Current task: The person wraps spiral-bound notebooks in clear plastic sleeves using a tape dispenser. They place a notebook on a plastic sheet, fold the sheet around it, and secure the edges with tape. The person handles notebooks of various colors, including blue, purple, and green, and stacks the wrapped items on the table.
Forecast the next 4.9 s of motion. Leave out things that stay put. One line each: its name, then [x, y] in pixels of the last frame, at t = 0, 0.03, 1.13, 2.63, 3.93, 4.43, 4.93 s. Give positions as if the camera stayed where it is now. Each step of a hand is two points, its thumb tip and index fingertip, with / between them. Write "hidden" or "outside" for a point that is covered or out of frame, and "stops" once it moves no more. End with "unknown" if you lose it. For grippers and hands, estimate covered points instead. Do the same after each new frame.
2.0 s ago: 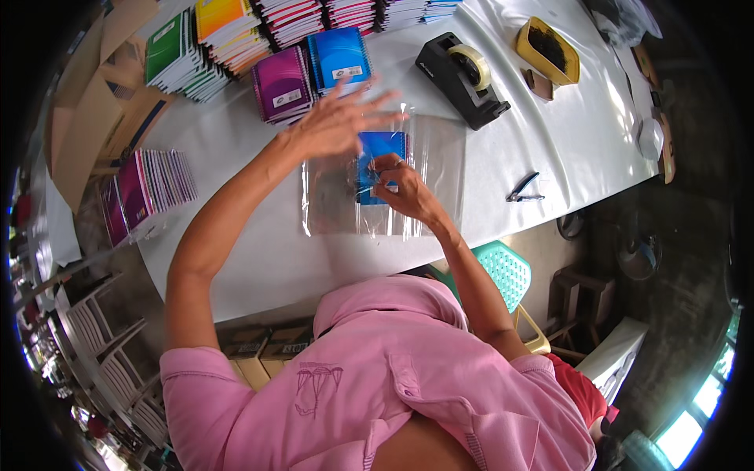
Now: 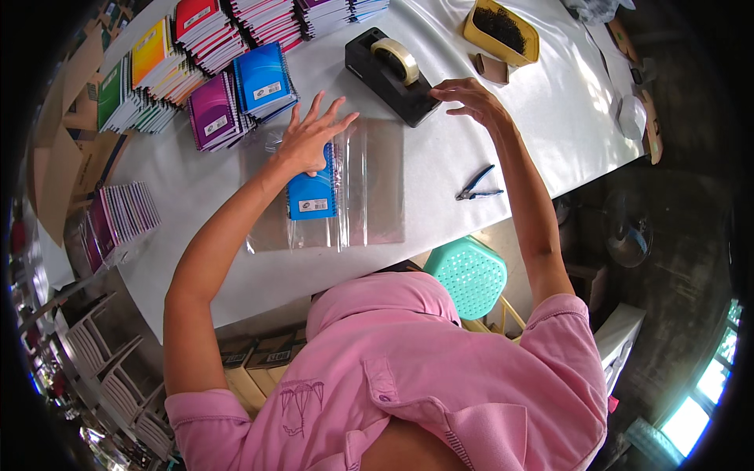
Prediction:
plastic-wrapped bundle of spiral notebooks: [311, 183] [311, 183] [323, 187] [311, 193] [299, 195] [301, 194] [310, 197]
clear plastic sheet: [312, 188] [313, 189] [323, 191] [314, 197] [301, 199] [302, 196] [311, 201]
left hand: [307, 164]/[357, 114] [307, 164]/[356, 113] [324, 160]/[354, 104] [310, 232]/[280, 167] [301, 217]/[296, 200] [292, 197]/[275, 172] [295, 220]/[299, 183]
right hand: [435, 91]/[434, 93] [436, 90]/[433, 92] [319, 181]/[328, 173] [326, 209]/[334, 149] [314, 213]/[315, 193] [306, 189]/[308, 177] [315, 189]/[303, 186]

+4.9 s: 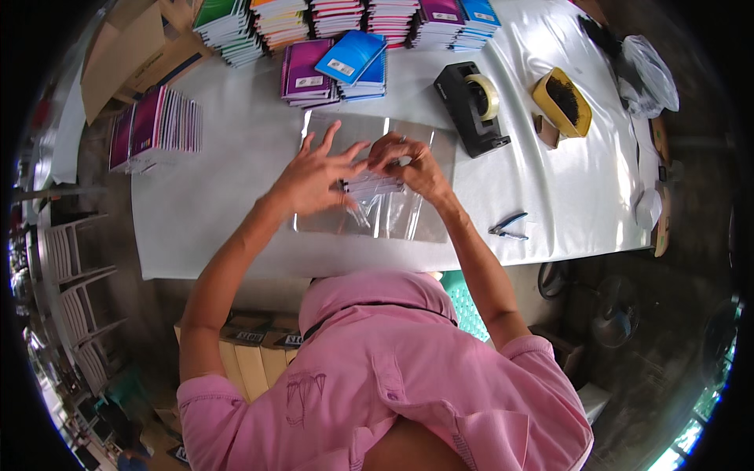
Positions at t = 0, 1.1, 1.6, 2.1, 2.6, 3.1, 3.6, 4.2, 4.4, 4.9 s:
plastic-wrapped bundle of spiral notebooks: [371, 180] [373, 182] [374, 187] [375, 179] [357, 166] [349, 173] [353, 174] stops
clear plastic sheet: [371, 184] [373, 188] [373, 191] [375, 183] [357, 166] [349, 178] [353, 178] [352, 172] stops
left hand: [348, 197]/[365, 164] [344, 197]/[372, 164] [352, 201]/[374, 171] [375, 201]/[390, 143] [328, 198]/[319, 124] [354, 168]/[328, 121] [330, 145]/[323, 122] [318, 193]/[317, 168] [328, 198]/[333, 173] [341, 180]/[347, 165]
right hand: [378, 174]/[371, 167] [507, 162]/[511, 165] [374, 200]/[383, 218] [375, 199]/[377, 213] [365, 196]/[364, 160] [386, 194]/[403, 154] [421, 189]/[397, 168] [401, 183]/[405, 162] [375, 207]/[377, 177] [363, 183]/[368, 169]

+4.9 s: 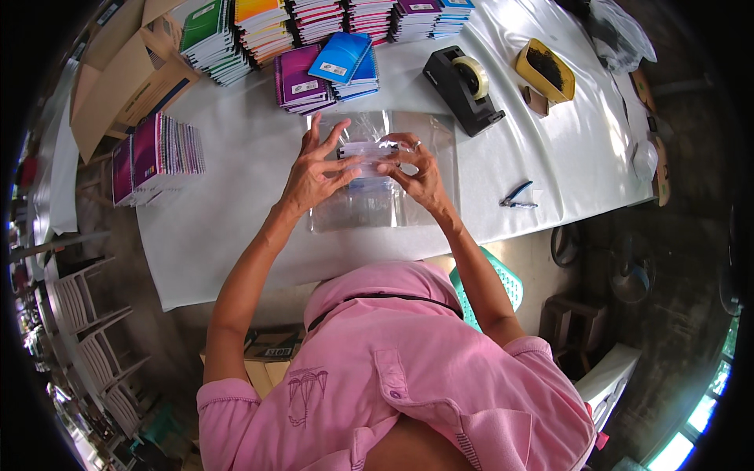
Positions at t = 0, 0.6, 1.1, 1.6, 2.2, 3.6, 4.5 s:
plastic-wrapped bundle of spiral notebooks: [368, 161] [371, 163] [368, 168] [370, 166] [370, 167] [382, 180] [134, 141]
clear plastic sheet: [368, 164] [371, 165] [368, 170] [369, 167] [370, 170] [385, 180] [135, 141]
left hand: [357, 174]/[361, 158] [358, 161]/[366, 130] [345, 188]/[371, 156] [343, 187]/[369, 158] [345, 184]/[370, 155] [364, 196]/[363, 161] [372, 190]/[372, 161]
right hand: [378, 174]/[381, 160] [379, 158]/[378, 146] [419, 140]/[410, 129] [502, 104]/[494, 107] [393, 165]/[387, 172] [411, 198]/[397, 184] [151, 148]/[167, 124]

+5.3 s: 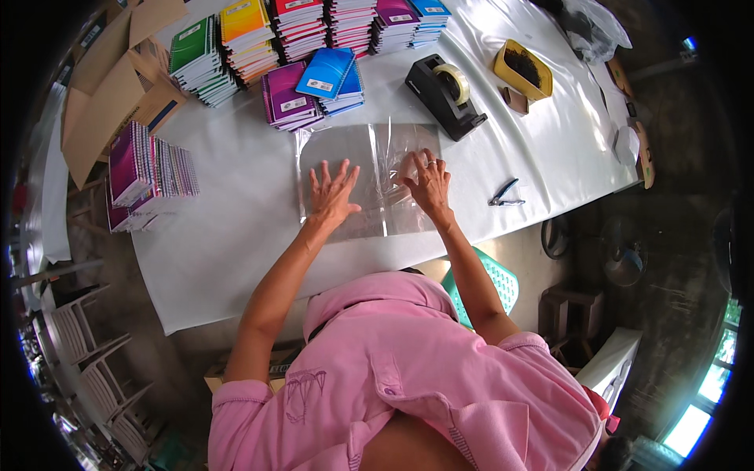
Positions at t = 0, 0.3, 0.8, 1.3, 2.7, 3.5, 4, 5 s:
stack of assorted spiral notebooks: hidden hidden hidden hidden hidden outside [346, 154] [319, 102]
blue spiral notebook: [325, 72] [325, 72] [325, 72] [325, 72] [325, 72] [325, 72] [325, 72] [319, 101]
left hand: [360, 206]/[359, 166] [381, 209]/[392, 171] [379, 217]/[390, 174] [386, 209]/[410, 180] [394, 214]/[415, 166] [357, 144]/[358, 129] [326, 145]/[342, 136] [290, 95]/[308, 91]
right hand: [405, 179]/[415, 152] [411, 194]/[421, 168] [433, 90]/[453, 63] [450, 130]/[484, 102] [435, 135]/[470, 115] [417, 12]/[410, 4] [369, 74]/[360, 69] [331, 84]/[336, 78]

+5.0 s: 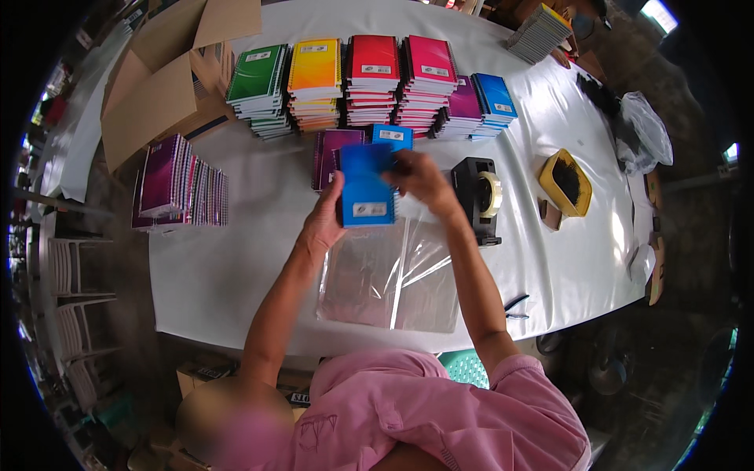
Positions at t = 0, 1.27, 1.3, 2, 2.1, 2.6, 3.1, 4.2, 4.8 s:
stack of assorted spiral notebooks: [368, 188] [325, 171] [324, 170] [274, 178] [283, 181] [278, 186] [279, 187] [296, 193] [316, 181]
blue spiral notebook: [368, 185] [339, 199] [338, 198] hidden hidden hidden hidden hidden hidden
red spiral notebook: [373, 58] [338, 103] [323, 129] hidden hidden hidden hidden hidden hidden
yellow spiral notebook: [316, 64] [316, 64] [316, 64] [274, 178] [283, 181] [279, 187] hidden hidden hidden
green spiral notebook: [256, 72] [256, 72] [256, 72] [256, 72] [256, 72] [243, 136] [283, 181] hidden hidden
purple spiral notebook: [333, 155] [333, 155] [333, 155] [333, 155] [333, 155] [333, 155] [333, 155] [333, 155] [321, 180]
left hand: [342, 173]/[360, 169] [294, 161]/[317, 155] [291, 160]/[317, 153] [246, 174]/[278, 161] [254, 175]/[273, 166] [235, 175]/[266, 164] [250, 191]/[270, 177] [265, 199]/[285, 189] [288, 187]/[309, 173]
right hand: [384, 176]/[390, 167] [369, 137]/[349, 127] [359, 161]/[338, 155] [293, 182]/[279, 179] [268, 149]/[262, 130] [255, 103]/[250, 110] [297, 166]/[304, 150] [350, 155]/[368, 136] [329, 165]/[343, 159]

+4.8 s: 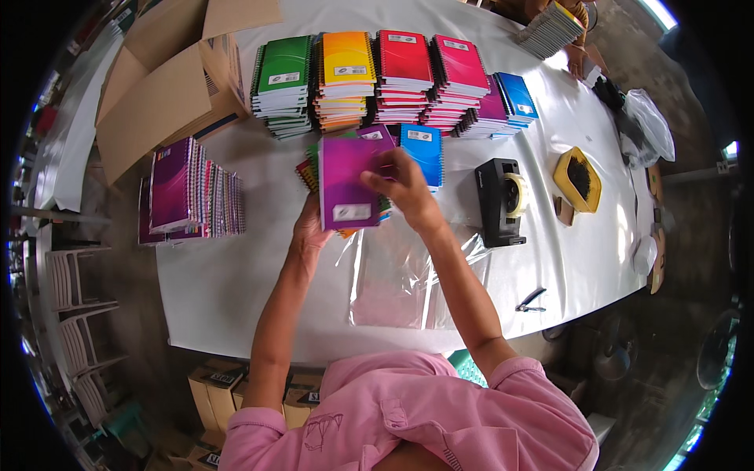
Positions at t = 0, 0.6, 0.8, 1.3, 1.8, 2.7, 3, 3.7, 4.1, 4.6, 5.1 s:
stack of assorted spiral notebooks: [349, 185] [368, 189] [363, 187] [355, 183] [382, 181] [442, 244] [425, 277] [418, 273] [419, 271] [433, 273] [451, 245]
purple spiral notebook: [351, 183] [377, 188] [367, 185] [357, 179] hidden hidden hidden hidden hidden hidden hidden
blue spiral notebook: [421, 153] [421, 153] [421, 153] [443, 149] [380, 181] [455, 259] hidden hidden hidden [433, 287] [453, 249]
purple spiral notebook: [490, 100] [490, 100] [490, 100] [490, 100] [486, 95] [381, 156] stops
left hand: [318, 191]/[336, 175] [335, 191]/[353, 181] [338, 192]/[352, 178] [330, 185]/[343, 172] [343, 182]/[363, 171] [434, 279]/[435, 232] [409, 304]/[403, 232] [406, 300]/[403, 246] [394, 286]/[396, 247] [395, 272]/[398, 238] [432, 315]/[458, 306]
right hand: [366, 169]/[377, 161] [383, 179]/[402, 176] [387, 164]/[410, 161] [454, 151]/[464, 154] [479, 99]/[500, 96] [454, 275]/[455, 215] [423, 297]/[444, 262] [414, 290]/[431, 256] [412, 294]/[436, 257] [433, 295]/[452, 256] [460, 243]/[455, 238]

